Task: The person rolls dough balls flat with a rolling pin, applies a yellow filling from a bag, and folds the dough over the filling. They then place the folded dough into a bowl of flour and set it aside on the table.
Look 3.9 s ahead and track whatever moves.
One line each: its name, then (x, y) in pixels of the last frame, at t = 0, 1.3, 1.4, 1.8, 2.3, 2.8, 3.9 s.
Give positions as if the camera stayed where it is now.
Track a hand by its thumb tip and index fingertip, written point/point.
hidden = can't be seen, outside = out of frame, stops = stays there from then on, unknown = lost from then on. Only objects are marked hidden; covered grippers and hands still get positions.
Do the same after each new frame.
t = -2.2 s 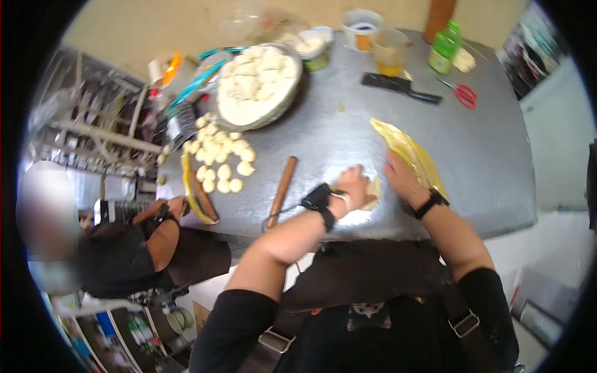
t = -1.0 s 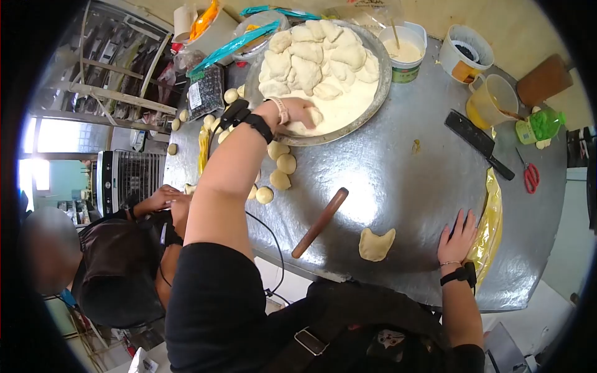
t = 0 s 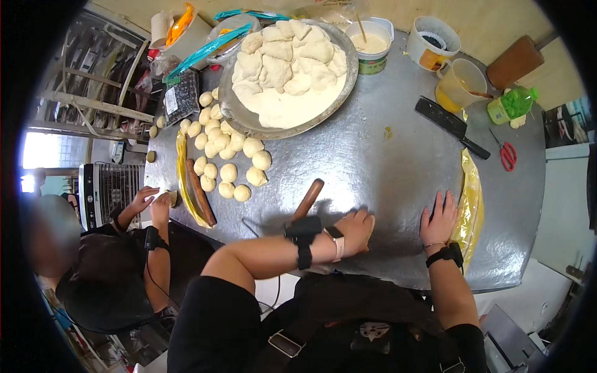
folded dough piece: (366, 229) (273, 103) (279, 110) (296, 72) hidden hidden hidden
dough piece: hidden hidden hidden hidden (251, 167) hidden (351, 212)
dough piece: hidden hidden hidden hidden (265, 159) (285, 163) (383, 217)
left hand: (370, 246)/(373, 217) (282, 105)/(287, 102) (286, 102)/(285, 105) (295, 64)/(294, 65) (269, 167)/(253, 156) (281, 178)/(278, 162) (359, 221)/(357, 205)
right hand: (427, 211)/(441, 192) (430, 210)/(442, 192) (429, 210)/(441, 192) (429, 211)/(441, 192) (429, 209)/(439, 192) (392, 227)/(406, 205) (390, 228)/(385, 216)

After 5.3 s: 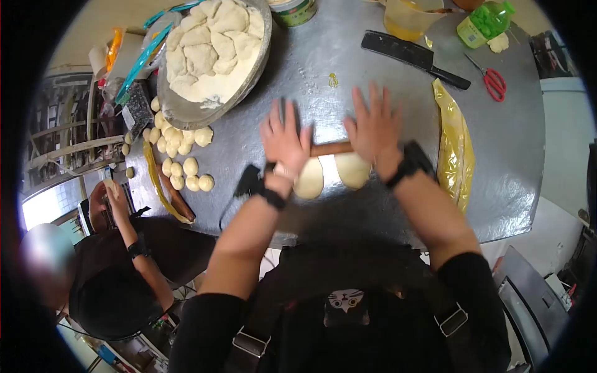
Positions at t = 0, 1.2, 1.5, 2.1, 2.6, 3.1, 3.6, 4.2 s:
small wooden rolling pin: (328, 149) (342, 228) (266, 178) (256, 183) (260, 182) (259, 184) (259, 185) (250, 186)
piping bag of yellow filling: (454, 147) (454, 147) (442, 155) (428, 166) (411, 179) (411, 178) (380, 176) (389, 174)
left hand: (305, 131)/(292, 110) (314, 230)/(318, 222) (264, 215)/(254, 209) (254, 213)/(238, 205) (256, 210)/(241, 202) (255, 211)/(241, 202) (255, 210)/(241, 202) (251, 206)/(232, 202)
right hand: (349, 123)/(360, 95) (407, 189)/(430, 152) (437, 162)/(456, 134) (409, 165)/(411, 150) (371, 187)/(380, 173) (378, 188)/(391, 178) (317, 197)/(333, 189) (326, 187)/(342, 182)

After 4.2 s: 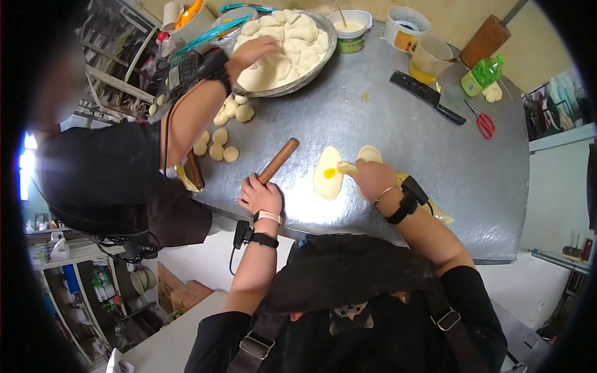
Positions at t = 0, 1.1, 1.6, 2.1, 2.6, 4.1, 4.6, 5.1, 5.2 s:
dough piece: (328, 173) (327, 196) (326, 192) (328, 186) stops
dough piece: (369, 159) (369, 159) (369, 159) (371, 174) (372, 189) (370, 188) (376, 187) (343, 141) (284, 66)
piping bag of yellow filling: (396, 181) (428, 170) stops
left hand: (269, 183)/(253, 174) (316, 219)/(320, 202) (310, 195)/(314, 179) (369, 151)/(365, 146) (358, 215)/(363, 198) (358, 221)/(369, 208) (378, 197)/(372, 180) (333, 152)/(336, 143) (276, 76)/(273, 70)
right hand: (349, 169)/(361, 171) (341, 218)/(338, 200) (341, 202)/(344, 184) (376, 148)/(375, 144) (378, 216)/(381, 199) (383, 223)/(376, 207) (396, 161)/(394, 147) (385, 149)/(390, 128) (385, 149)/(390, 128)

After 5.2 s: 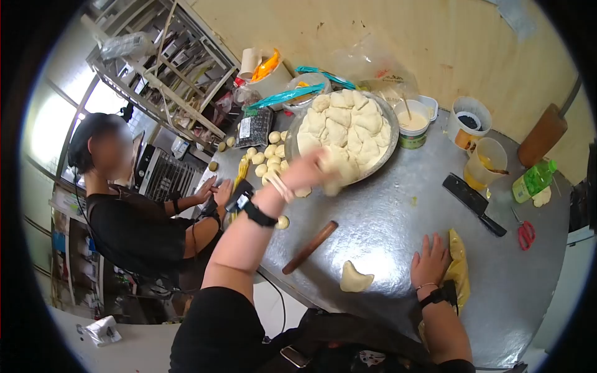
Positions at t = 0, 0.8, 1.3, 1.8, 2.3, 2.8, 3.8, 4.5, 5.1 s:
dough piece: (354, 278) (354, 278) (354, 278) (354, 278) (354, 278) (354, 278) (352, 289) (336, 170) (342, 169)
dough piece: (338, 171) (322, 160) (332, 141) (349, 148) (341, 156) (353, 145) hidden hidden hidden
left hand: (329, 177)/(328, 169) (321, 159)/(323, 155) (337, 146)/(338, 135) (353, 288)/(360, 272) (340, 158)/(330, 154) (361, 136)/(359, 139) (344, 290)/(350, 281) (329, 172)/(332, 172) (345, 173)/(347, 170)

